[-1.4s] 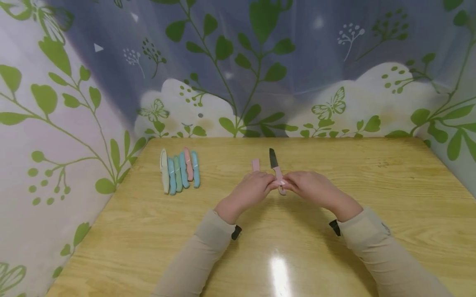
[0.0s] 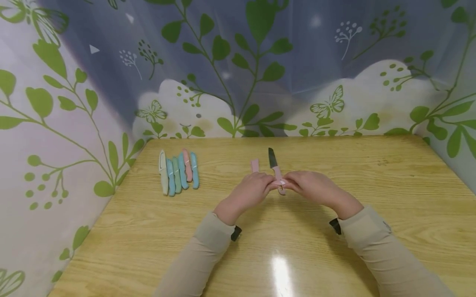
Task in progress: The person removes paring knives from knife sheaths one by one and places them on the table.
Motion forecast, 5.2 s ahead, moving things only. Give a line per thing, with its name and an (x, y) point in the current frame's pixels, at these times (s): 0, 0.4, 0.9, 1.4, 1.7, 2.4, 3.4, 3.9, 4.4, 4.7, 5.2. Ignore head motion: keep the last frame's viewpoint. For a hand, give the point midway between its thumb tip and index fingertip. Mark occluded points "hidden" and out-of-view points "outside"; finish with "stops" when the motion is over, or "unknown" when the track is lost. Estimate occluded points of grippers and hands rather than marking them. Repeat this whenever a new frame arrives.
small pink knife sheath: (288, 184) (289, 184) (290, 183) (291, 183) (291, 183) (293, 181) (295, 181) stops
right hand: (281, 182) (282, 182) (283, 182) (284, 182) (284, 181) (286, 182) (289, 181) stops

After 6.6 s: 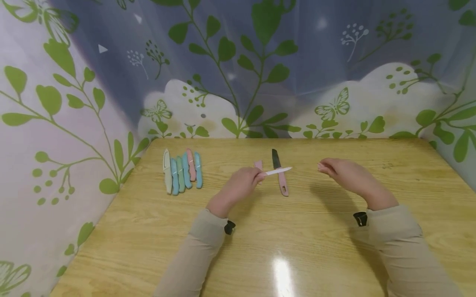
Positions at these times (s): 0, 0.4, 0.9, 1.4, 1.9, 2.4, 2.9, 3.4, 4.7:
small pink paring knife with white blade: (267, 173) (267, 166) (286, 154) (293, 155) (295, 156) (295, 155) (294, 155) hidden (292, 172)
small pink knife sheath: (323, 168) (330, 160) (324, 158) (322, 164) (316, 173) (315, 177) stops
left hand: (262, 177) (264, 172) (283, 166) (291, 166) (294, 167) (292, 172) (291, 167) (290, 165) (242, 148)
right hand: (312, 167) (319, 154) (317, 154) (314, 156) (311, 169) (310, 172) stops

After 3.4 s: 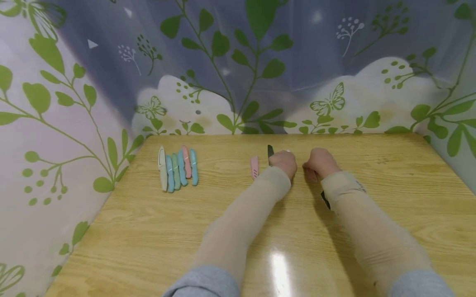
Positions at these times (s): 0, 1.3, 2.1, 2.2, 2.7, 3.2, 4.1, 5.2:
blue paring knife with white blade: (194, 169) (194, 169) (194, 169) (194, 169) (192, 163) (195, 161) (200, 149) (259, 154)
blue knife sheath: (193, 158) (193, 158) (193, 158) (193, 158) (191, 155) (194, 154) (206, 142) (273, 149)
left hand: (286, 161) (237, 145) (212, 154) (210, 156) (201, 163) (202, 168) (202, 157) (256, 158)
right hand: (305, 169) (305, 170) (304, 170) (304, 170) (304, 170) (303, 170) (304, 167) (295, 155)

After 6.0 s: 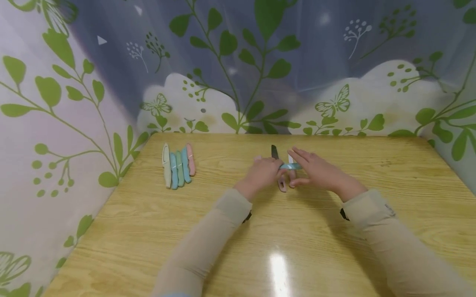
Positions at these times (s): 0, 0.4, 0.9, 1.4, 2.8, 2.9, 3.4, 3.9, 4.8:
blue paring knife with white blade: (284, 167) (285, 171) (286, 173) (288, 176) stops
blue knife sheath: (295, 167) (297, 171) (298, 173) (300, 177) (304, 177) stops
left hand: (282, 169) (283, 173) (283, 177) stops
right hand: (288, 167) (287, 170) (289, 175) (293, 181) (297, 181) stops

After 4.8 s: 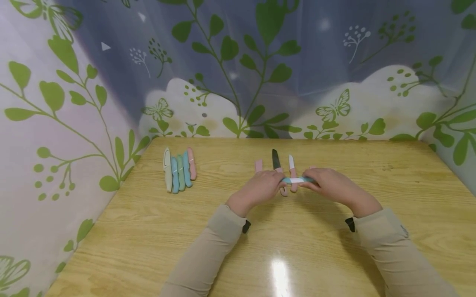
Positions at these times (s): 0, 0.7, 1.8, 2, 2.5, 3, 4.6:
blue paring knife with white blade: (289, 181) (288, 180) (288, 180) (288, 180) (287, 180) (284, 176) (333, 167)
blue knife sheath: (309, 180) (311, 179) (312, 179) (313, 179) (314, 179) (321, 174) hidden
left hand: (283, 182) (283, 182) (282, 182) (282, 182) (281, 182) (278, 179) (330, 167)
right hand: (299, 183) (300, 183) (302, 183) (302, 183) (303, 183) (310, 178) unknown

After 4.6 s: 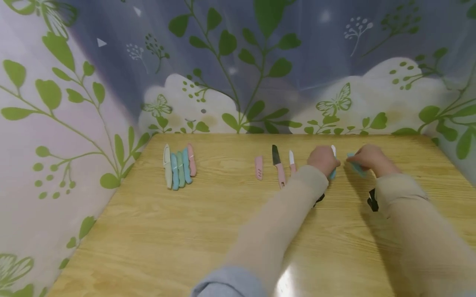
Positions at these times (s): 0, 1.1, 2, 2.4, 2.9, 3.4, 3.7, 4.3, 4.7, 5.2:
pink paring knife in pink sheath: (191, 161) (191, 161) (191, 161) (190, 154) (194, 154) (197, 152) (199, 152) (204, 146) (233, 146) (268, 162)
left hand: (330, 163) (316, 150) (200, 151) (199, 156) (199, 164) (201, 154) (200, 157) (206, 153) (230, 150) (262, 163)

